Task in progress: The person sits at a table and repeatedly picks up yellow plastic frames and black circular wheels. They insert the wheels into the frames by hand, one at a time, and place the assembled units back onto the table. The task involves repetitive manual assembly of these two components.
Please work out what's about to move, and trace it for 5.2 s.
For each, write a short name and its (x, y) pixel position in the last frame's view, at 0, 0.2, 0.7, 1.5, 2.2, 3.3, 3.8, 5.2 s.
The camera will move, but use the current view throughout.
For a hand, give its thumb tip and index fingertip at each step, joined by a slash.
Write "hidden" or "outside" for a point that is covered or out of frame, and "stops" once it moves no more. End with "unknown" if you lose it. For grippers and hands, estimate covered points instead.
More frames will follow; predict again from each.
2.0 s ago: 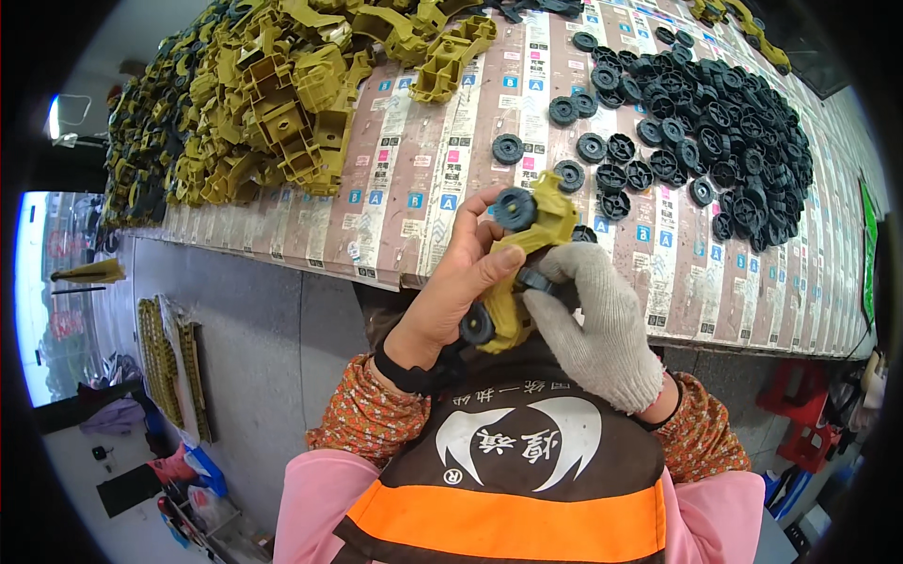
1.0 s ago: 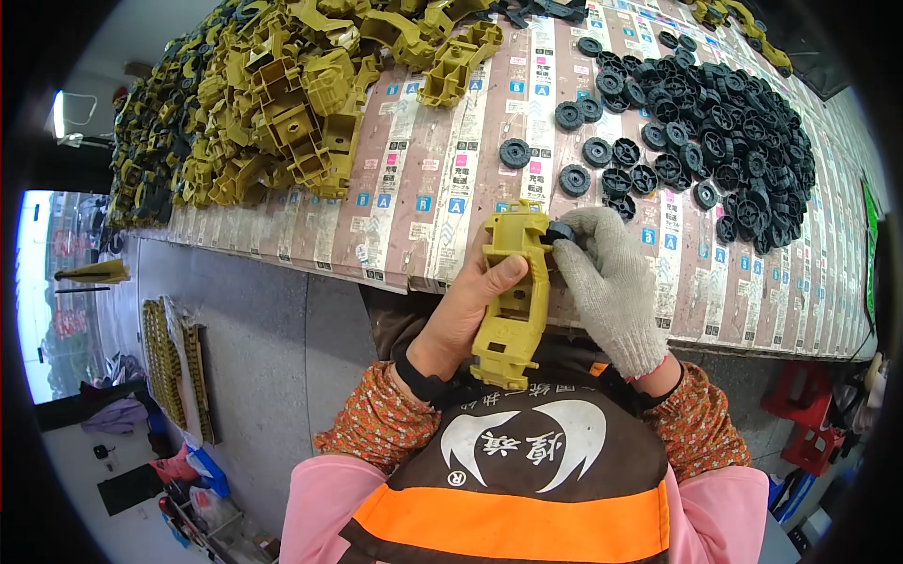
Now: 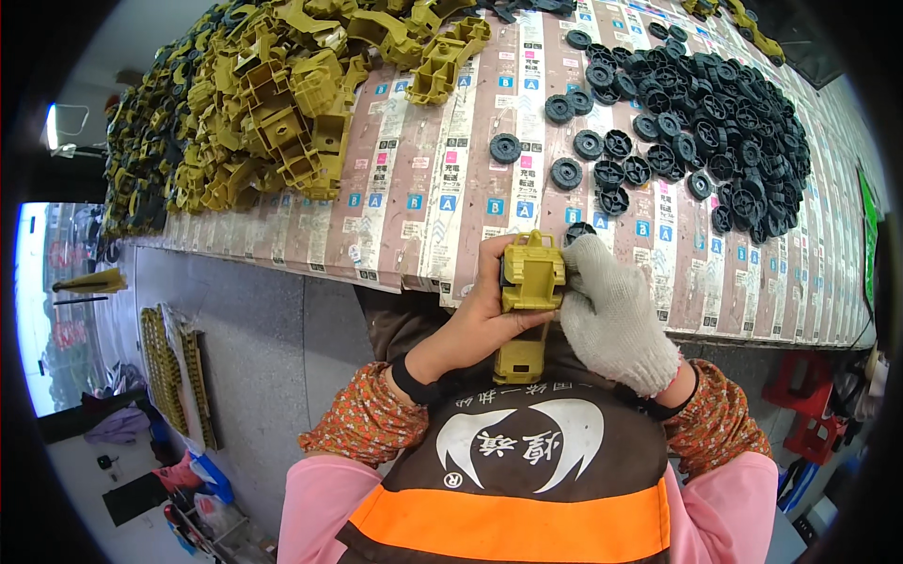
yellow plastic frame: (528, 302) (518, 297) (478, 260) (474, 254) (521, 105) hidden hidden hidden
yellow plastic frame: (446, 61) (446, 61) (446, 61) (446, 61) (446, 61) (438, 80) (414, 234) (513, 276)
black plastic wheel: (566, 271) (548, 269) (484, 202) (478, 202) hidden hidden hidden hidden
black plastic wheel: (580, 234) (580, 234) (576, 254) (538, 288) hidden hidden hidden hidden
black plastic wheel: (505, 148) (505, 148) (505, 148) (505, 148) (505, 148) (505, 148) (505, 148) (546, 242)
left hand: (548, 315)/(525, 238) (534, 298)/(509, 226) (477, 229)/(465, 203) (495, 238)/(400, 192) (455, 206)/(409, 163) (403, 213)/(411, 192) (386, 203)/(416, 184) (534, 284)/(497, 215)
right hand: (570, 286)/(569, 263) (600, 240)/(599, 226) (572, 264)/(578, 241) (554, 323)/(540, 285) (545, 148)/(556, 149) (446, 89)/(418, 72) (523, 241)/(478, 222) (551, 258)/(537, 208)

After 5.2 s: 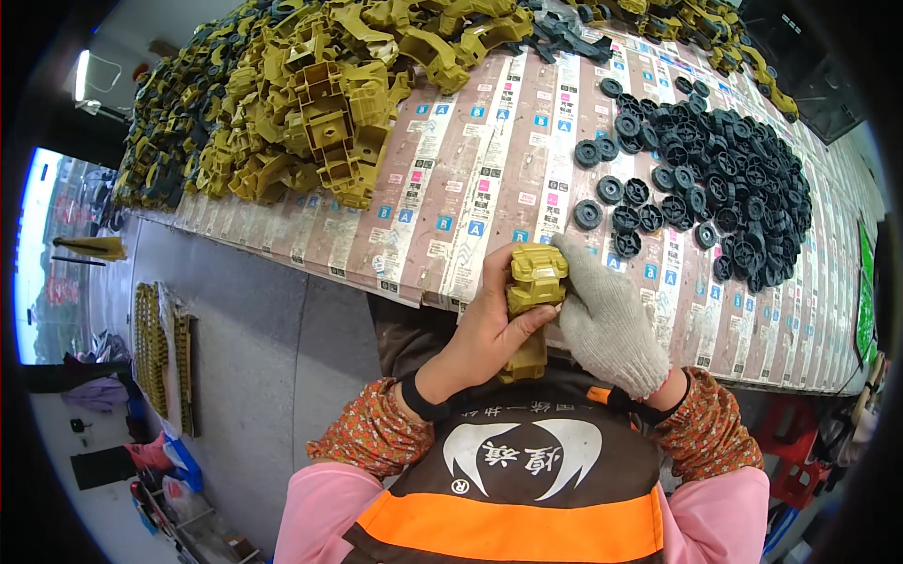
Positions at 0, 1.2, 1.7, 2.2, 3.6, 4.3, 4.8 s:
yellow plastic frame: (532, 303) (485, 266) (519, 276) (534, 309) (534, 303) (552, 306) (533, 291)
black plastic wheel: (566, 275) (485, 197) (535, 211) hidden (511, 255) (535, 279) (510, 247)
black plastic wheel: (587, 214) (538, 297) (550, 331) hidden hidden hidden hidden
black plastic wheel: (626, 243) (626, 243) (626, 243) hidden (584, 252) (592, 289) (562, 252)
left hand: (551, 312)/(524, 245) (484, 230)/(476, 213) (554, 296)/(489, 214) (560, 310)/(545, 230) (546, 278)/(532, 239) (574, 325)/(549, 243) (553, 276)/(527, 224)
right hand: (569, 290)/(561, 243) (550, 303)/(534, 273) (553, 346)/(540, 281) (586, 280)/(587, 214) (583, 268)/(587, 245) (595, 299)/(590, 280) (632, 211)/(649, 212)

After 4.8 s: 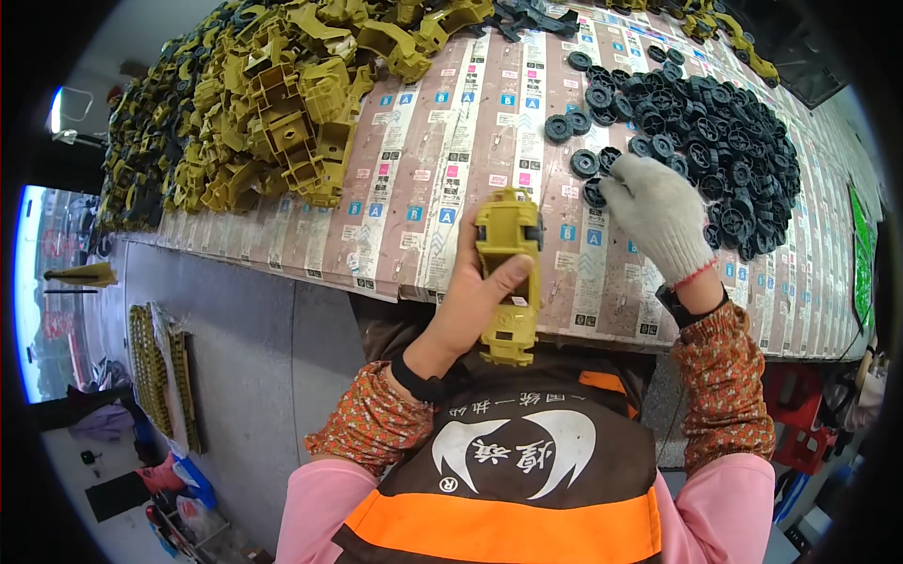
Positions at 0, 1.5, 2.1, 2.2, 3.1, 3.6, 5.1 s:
yellow plastic frame: (509, 276) (485, 285) (549, 50) (557, 31) hidden hidden hidden
yellow plastic frame: (288, 135) (288, 135) (288, 135) (288, 135) (262, 133) (446, 189) (499, 282)
black plastic wheel: (535, 233) (492, 220) hidden hidden hidden hidden hidden
black plastic wheel: (597, 192) (543, 318) hidden hidden hidden hidden hidden
black plastic wheel: (610, 159) (610, 159) (610, 159) (610, 159) hidden hidden (548, 226)
left hand: (529, 259)/(499, 207) (531, 300)/(428, 238) (432, 222)/(410, 187) (429, 225)/(411, 191) (336, 191)/(280, 163) (400, 228)/(403, 181) (491, 246)/(496, 219)
right hand: (609, 185)/(627, 184) (530, 337)/(529, 279) (571, 78)/(559, 100) (574, 46)/(561, 70) (322, 118)/(281, 69) (489, 185)/(482, 141) (551, 231)/(549, 210)

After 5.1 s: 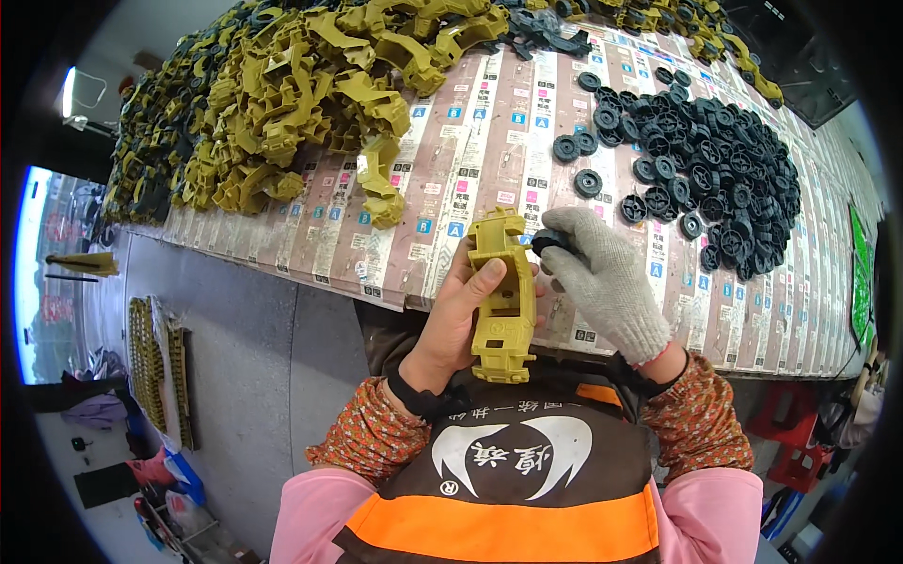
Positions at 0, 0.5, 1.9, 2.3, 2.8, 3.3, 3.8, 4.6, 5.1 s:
yellow plastic frame: (502, 296) (504, 296) (463, 262) (462, 257) (499, 289) (467, 265) (482, 327) (498, 264) (507, 308)
black plastic wheel: (552, 244) (536, 252) (464, 205) (469, 201) (508, 233) hidden hidden hidden (484, 252)
black plastic wheel: (587, 183) (587, 183) (527, 267) (520, 294) hidden hidden hidden hidden hidden
black plastic wheel: (566, 148) (566, 148) (566, 148) (566, 148) (566, 148) (546, 195) (525, 245) (587, 251) (555, 248)
left hand: (496, 261)/(502, 235) (520, 279)/(500, 238) (468, 236)/(462, 223) (486, 242)/(449, 210) (535, 318)/(470, 248) (460, 259)/(439, 210) (499, 290)/(502, 242) (472, 242)/(474, 211) (516, 273)/(497, 221)
right hand: (554, 249)/(552, 228) (544, 271)/(542, 237) (543, 270)/(527, 247) (534, 305)/(525, 275) (524, 341)/(502, 304) (538, 164)/(540, 162) (501, 240)/(513, 226) (561, 263)/(558, 250) (554, 262)/(553, 236)

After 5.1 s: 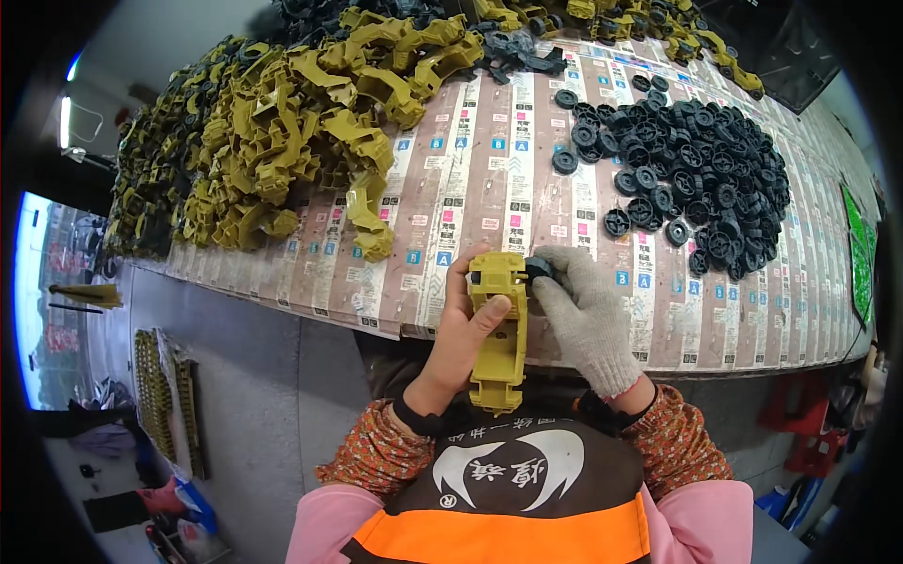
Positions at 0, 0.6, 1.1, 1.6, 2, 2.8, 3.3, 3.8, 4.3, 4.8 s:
yellow plastic frame: (498, 330) (512, 328) (521, 335) (538, 338) (518, 327) (519, 326) (502, 325) (481, 312) (475, 312) (480, 279)
black plastic wheel: (473, 278) (486, 288) (498, 297) (521, 300) (500, 277) (494, 270) (470, 269) (430, 263) (426, 283) (425, 252)
black plastic wheel: (538, 271) (544, 276) (560, 299) (579, 310) (552, 281) (538, 267) (519, 263) (484, 246) (475, 250) (482, 228)
black plastic wheel: hidden hidden hidden hidden hidden (659, 268) (636, 260) (536, 329) (528, 337) hidden
left hand: (503, 296)/(484, 247) (527, 311)/(495, 252) (539, 335)/(514, 266) (558, 334)/(540, 264) (534, 300)/(513, 251) (527, 293)/(505, 245) (507, 291)/(483, 243) (481, 276)/(446, 234) (489, 291)/(418, 238) (497, 267)/(415, 219)
right hand: (542, 283)/(539, 257) (544, 289)/(542, 262) (558, 316)/(554, 286) (734, 234)/(738, 214) (692, 236)/(731, 203) (667, 241)/(666, 233) (629, 267)/(634, 251) (540, 341)/(535, 309) (545, 365)/(529, 319) (502, 359)/(525, 287)

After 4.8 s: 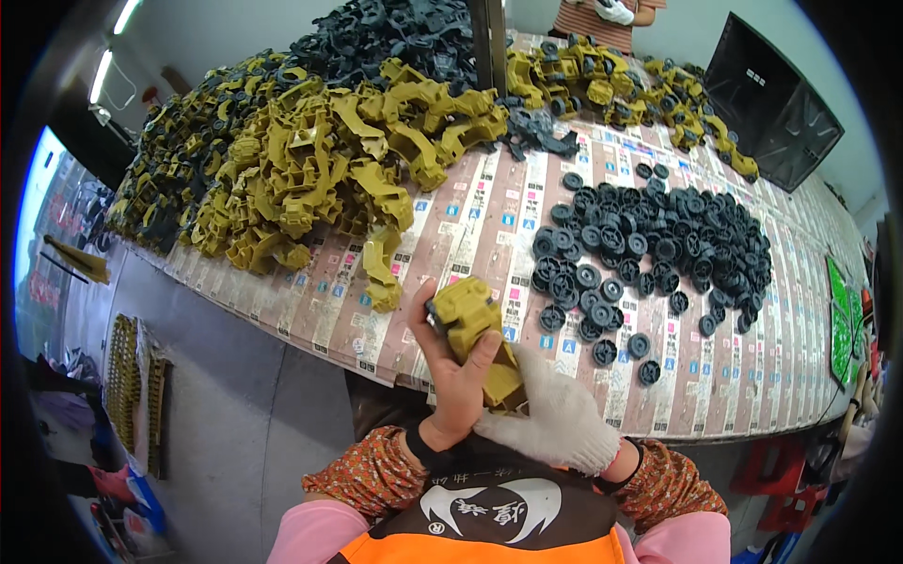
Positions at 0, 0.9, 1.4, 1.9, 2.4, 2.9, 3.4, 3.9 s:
yellow plastic frame: (382, 193) (382, 193) (385, 188) (457, 288) (470, 358) (490, 369) (513, 386) (486, 371)
black plastic wheel: hidden hidden hidden (566, 258) (531, 313) (522, 334) (546, 363) (509, 329)
left hand: (497, 334)/(429, 281) (366, 249)/(341, 226) (396, 189)/(357, 166) (404, 311)/(437, 242) (475, 338)/(482, 314) (510, 365)/(484, 316) (530, 397)/(513, 343) (495, 350)/(495, 332)
right hand: (491, 415)/(518, 353) (539, 178)/(536, 158) (625, 309)/(620, 290) (565, 287)/(567, 274) (534, 321)/(530, 301) (529, 356)/(528, 324) (553, 376)/(549, 360) (605, 355)/(614, 345)

